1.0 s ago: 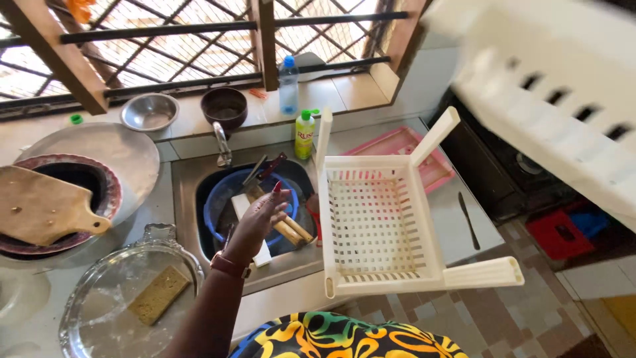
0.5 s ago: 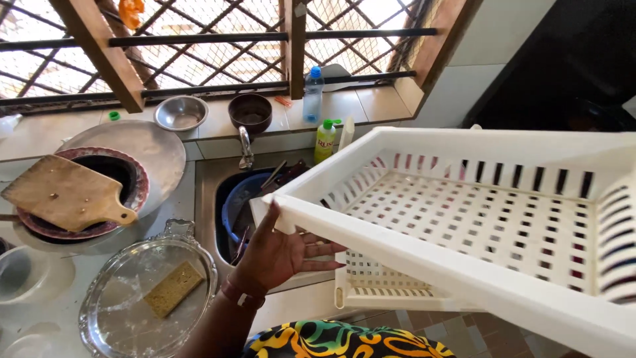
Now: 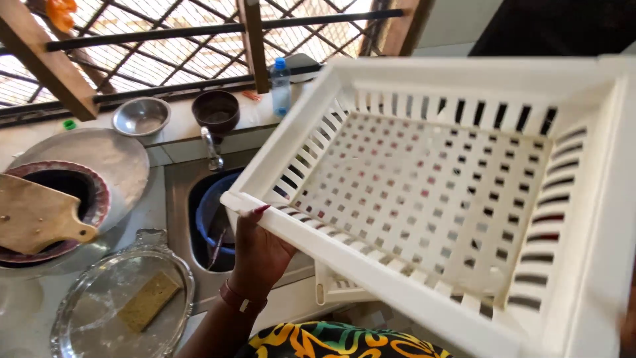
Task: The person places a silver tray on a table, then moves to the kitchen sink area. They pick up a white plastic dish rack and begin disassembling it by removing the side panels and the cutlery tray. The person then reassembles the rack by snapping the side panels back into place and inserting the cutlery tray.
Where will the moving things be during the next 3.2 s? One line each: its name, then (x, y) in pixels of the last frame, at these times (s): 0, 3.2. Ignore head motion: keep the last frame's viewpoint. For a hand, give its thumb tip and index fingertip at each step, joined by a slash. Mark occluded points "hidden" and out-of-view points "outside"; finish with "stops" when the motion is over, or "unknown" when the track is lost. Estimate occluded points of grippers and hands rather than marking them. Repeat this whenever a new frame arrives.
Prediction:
white plastic basket tray without legs: (422, 194) (405, 219)
white plastic rack basket with legs: (340, 285) outside
left hand: (265, 209)/(287, 201) outside
right hand: (611, 263)/(544, 249) (454, 273)/(438, 265)

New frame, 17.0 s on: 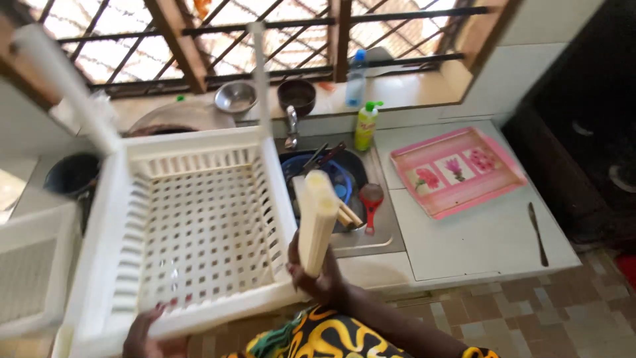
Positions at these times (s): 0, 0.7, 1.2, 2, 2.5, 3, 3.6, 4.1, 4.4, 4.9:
white plastic rack basket with legs: (194, 234) (196, 221) (225, 214) (306, 234) (355, 297) (358, 254) (458, 262) (557, 324) outside outside
white plastic rack leg: (316, 224) (336, 212) (338, 286) outside (275, 342) (402, 252) outside outside outside outside
white plastic rack leg: (260, 80) (274, 81) (338, 93) (495, 199) (538, 348) outside outside outside outside outside
right hand: (293, 268)/(293, 243) (294, 260)/(304, 259) (278, 332)/(302, 310) outside outside (339, 278)/(346, 269) outside/(609, 275) outside outside outside

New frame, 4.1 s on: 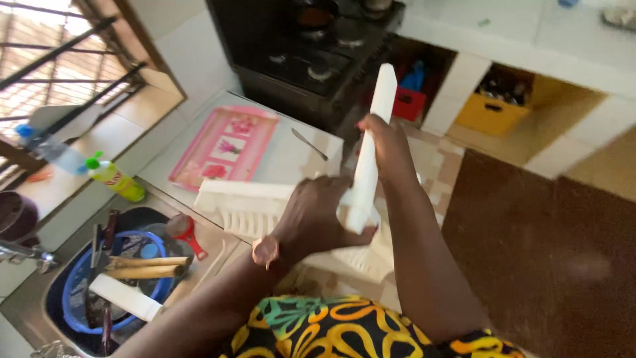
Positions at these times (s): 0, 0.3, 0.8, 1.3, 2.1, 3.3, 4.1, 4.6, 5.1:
white plastic rack basket with legs: (273, 219) (316, 225) (357, 255) (342, 272) (282, 299) (302, 326) outside outside (309, 356)
white plastic rack leg: (372, 147) (399, 159) (402, 176) (378, 181) (280, 223) (125, 289) stops
white plastic rack leg: (413, 209) (464, 207) (477, 234) (444, 243) (391, 233) (395, 229) (324, 249) (315, 224) (326, 220)
left hand: (370, 239)/(351, 191) (406, 259)/(378, 207) (404, 264)/(381, 237) (394, 257)/(368, 231) (332, 305)/(327, 285) outside/(236, 345) outside outside/(357, 306) outside/(370, 298)
right hand: (357, 128)/(366, 131) (382, 127)/(397, 135) (387, 158)/(404, 161) (364, 163)/(377, 165) (268, 222)/(274, 219) (370, 252)/(407, 230) (346, 315)/(367, 291) (350, 284)/(361, 259) (357, 274)/(366, 253)

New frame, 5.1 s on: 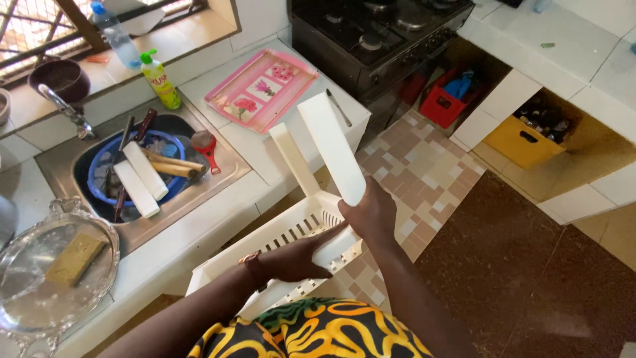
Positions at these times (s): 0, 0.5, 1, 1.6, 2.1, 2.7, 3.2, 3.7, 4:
white plastic rack basket with legs: (283, 249) (275, 254) (272, 262) (283, 270) (288, 268) (288, 269) (302, 270) (289, 268) (223, 245)
white plastic rack leg: (333, 149) (323, 153) (322, 156) (329, 169) (327, 163) (333, 160) (320, 177) (324, 138) (352, 71)
left hand: (330, 277)/(348, 221) (323, 282)/(339, 228) (327, 286)/(329, 247) (324, 294)/(330, 258) (325, 296)/(335, 255) (328, 293)/(334, 255) (344, 298)/(354, 265) (331, 295)/(345, 259) (255, 287)/(259, 247)
right hand: (344, 202)/(358, 189) (335, 206)/(353, 194) (331, 210)/(348, 198) (329, 229)/(331, 210) (328, 224)/(333, 199) (330, 221)/(334, 198) (341, 230)/(337, 205) (332, 167)/(330, 153) (338, 105)/(346, 93)

